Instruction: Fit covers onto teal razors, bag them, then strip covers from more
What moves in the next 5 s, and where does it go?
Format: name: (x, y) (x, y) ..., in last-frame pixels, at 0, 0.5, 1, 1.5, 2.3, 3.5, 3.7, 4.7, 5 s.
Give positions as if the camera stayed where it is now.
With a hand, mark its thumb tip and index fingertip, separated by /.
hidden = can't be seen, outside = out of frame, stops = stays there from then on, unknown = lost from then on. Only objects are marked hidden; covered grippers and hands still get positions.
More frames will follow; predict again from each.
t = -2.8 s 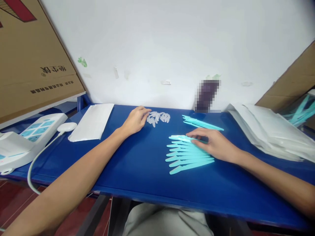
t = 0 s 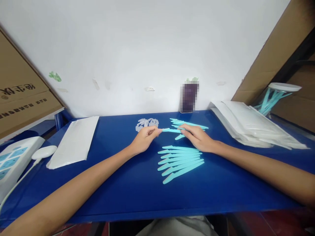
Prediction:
teal razor: (174, 130) (175, 132) (170, 132) (174, 142) stops
teal razor: hidden hidden (188, 118) (177, 128) (177, 132) (176, 131) (175, 131) (172, 138) (172, 138)
translucent razor cover: (161, 130) (165, 133) (159, 131) (165, 144) stops
translucent razor cover: hidden hidden hidden (155, 126) (161, 128) (165, 130) (164, 130) (161, 139) (161, 139)
left hand: (163, 130)/(157, 139) (164, 132)/(158, 140) (160, 129)/(152, 138) (153, 128)/(158, 131) (160, 130)/(164, 125) (162, 132)/(164, 129) (162, 132)/(164, 128) (158, 132)/(161, 130) (163, 133)/(163, 131)
right hand: (181, 132)/(177, 134) (182, 128)/(180, 130) (192, 122)/(185, 120) (183, 130)/(175, 127) (183, 133)/(178, 131) (185, 132)/(178, 130) (185, 132)/(178, 130) (182, 131)/(177, 126) (183, 130)/(177, 127)

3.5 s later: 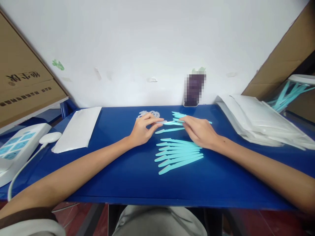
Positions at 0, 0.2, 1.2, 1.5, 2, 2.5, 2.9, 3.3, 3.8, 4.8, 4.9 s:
teal razor: (176, 123) (175, 124) (172, 131) (172, 131) (172, 131) (172, 131) (172, 131) hidden hidden hidden hidden
teal razor: hidden hidden hidden (182, 120) (182, 120) (177, 126) (177, 127) (174, 130) stops
translucent razor cover: (164, 122) (163, 122) (161, 131) (161, 131) (161, 131) hidden hidden hidden hidden hidden hidden
translucent razor cover: hidden hidden hidden hidden (161, 121) (164, 127) (165, 128) (165, 130) (162, 129) (159, 130) (159, 130)
left hand: (161, 124)/(164, 121) (161, 123)/(164, 120) (158, 124)/(161, 122) (163, 126)/(163, 123) (160, 125)/(164, 125) (166, 130)/(161, 128) (166, 130)/(162, 129) (166, 132)/(164, 131) (165, 129)/(164, 130) (142, 118)/(135, 127) (142, 121)/(141, 124)
right hand: (185, 125)/(178, 123) (185, 124)/(179, 123) (183, 123)/(178, 119) (184, 123)/(178, 120) (185, 123)/(178, 120) (182, 128)/(174, 125) (184, 128)/(174, 125) (181, 131)/(171, 128) (177, 137)/(179, 134) (188, 142)/(193, 143) (188, 143)/(191, 144)

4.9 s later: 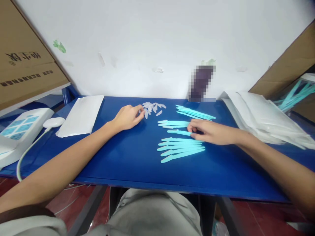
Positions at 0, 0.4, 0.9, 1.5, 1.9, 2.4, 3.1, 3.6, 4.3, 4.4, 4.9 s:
teal razor: (184, 132) (185, 118) (181, 117) (180, 120) (182, 119) (182, 119) (177, 122) stops
translucent razor cover: hidden (147, 113) (154, 125) (146, 123) (147, 122) (152, 119) (158, 121) (163, 122) stops
left hand: (145, 112)/(144, 115) (144, 115)/(149, 115) (151, 125)/(155, 124) (149, 121)/(146, 123) (148, 123)/(147, 126) (155, 121)/(155, 119) (158, 121)/(151, 129) (161, 126)/(151, 132) (165, 126)/(166, 117) (165, 125)/(165, 118) (159, 118)/(163, 116)
right hand: (191, 136)/(193, 137) (192, 121)/(192, 121) (190, 121)/(186, 119) (190, 122)/(186, 121) (189, 123)/(185, 122) (189, 123)/(186, 123) (190, 123)/(187, 123) (190, 124)/(187, 124) (188, 119)/(183, 119) stops

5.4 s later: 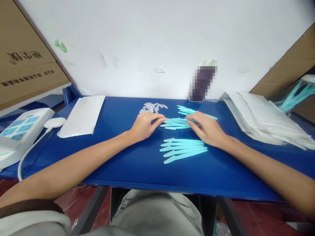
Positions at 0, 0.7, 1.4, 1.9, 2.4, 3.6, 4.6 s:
teal razor: hidden hidden (182, 140) (183, 140) (184, 139) (184, 137) (186, 120)
left hand: (164, 119)/(165, 121) (170, 122)/(172, 119) (148, 115)/(147, 112) (143, 116)/(146, 116) (142, 116)/(145, 117) (135, 113)/(140, 112) (157, 114)/(158, 107)
right hand: (190, 123)/(185, 121) (184, 123)/(178, 122) (188, 144)/(188, 141) (187, 147)/(190, 142) (191, 144)/(197, 144) (194, 137)/(190, 138) (192, 120)/(192, 119)

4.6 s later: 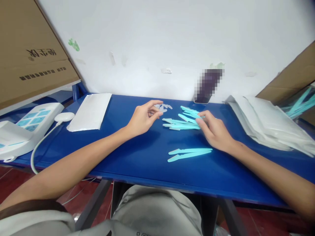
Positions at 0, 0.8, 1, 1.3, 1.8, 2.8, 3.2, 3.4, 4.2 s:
translucent razor cover: (160, 110) (171, 118) (170, 117) (171, 119) (170, 117) (173, 120) (176, 121) (176, 118) (176, 118)
left hand: (163, 113)/(164, 106) (171, 119)/(169, 118) (170, 118)/(169, 116) (170, 119)/(169, 117) (169, 117)/(169, 116) (171, 119)/(170, 118) (173, 118)/(174, 117) (159, 118)/(163, 111) (157, 119)/(157, 121)
right hand: (197, 120)/(197, 120) (195, 119)/(203, 126) (196, 119)/(204, 125) (197, 118)/(204, 124) (197, 119)/(206, 125) (197, 118)/(208, 125) (194, 120)/(203, 126) (197, 119)/(199, 119) (197, 118)/(205, 124)

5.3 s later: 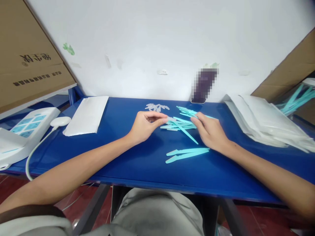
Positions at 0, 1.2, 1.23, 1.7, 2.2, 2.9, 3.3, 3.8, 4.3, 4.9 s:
teal razor: (183, 130) (181, 131) (181, 131) (183, 128) (179, 123) (179, 123) hidden hidden hidden hidden
teal razor: (191, 116) (190, 117) (187, 117) (185, 122) (188, 117) (186, 118) (183, 121) (183, 121) (182, 121) (180, 123)
translucent razor cover: hidden hidden hidden (153, 116) (150, 119) (163, 116) (164, 119) (168, 118) (167, 119) (169, 121)
left hand: (170, 121)/(167, 119) (155, 117)/(158, 111) (153, 117)/(156, 111) (151, 117)/(153, 116) (145, 118)/(144, 120) (155, 116)/(155, 117) (160, 119)/(162, 120) (162, 119)/(163, 122) (163, 120)/(164, 123) (165, 123)/(166, 125)
right hand: (192, 119)/(200, 127) (190, 123)/(196, 129) (188, 125)/(194, 129) (182, 134)/(183, 120) (188, 127)/(188, 118) (191, 122)/(187, 122) (191, 124)/(186, 124) (192, 123)/(190, 126) (192, 123)/(190, 128) (190, 125)/(190, 129)

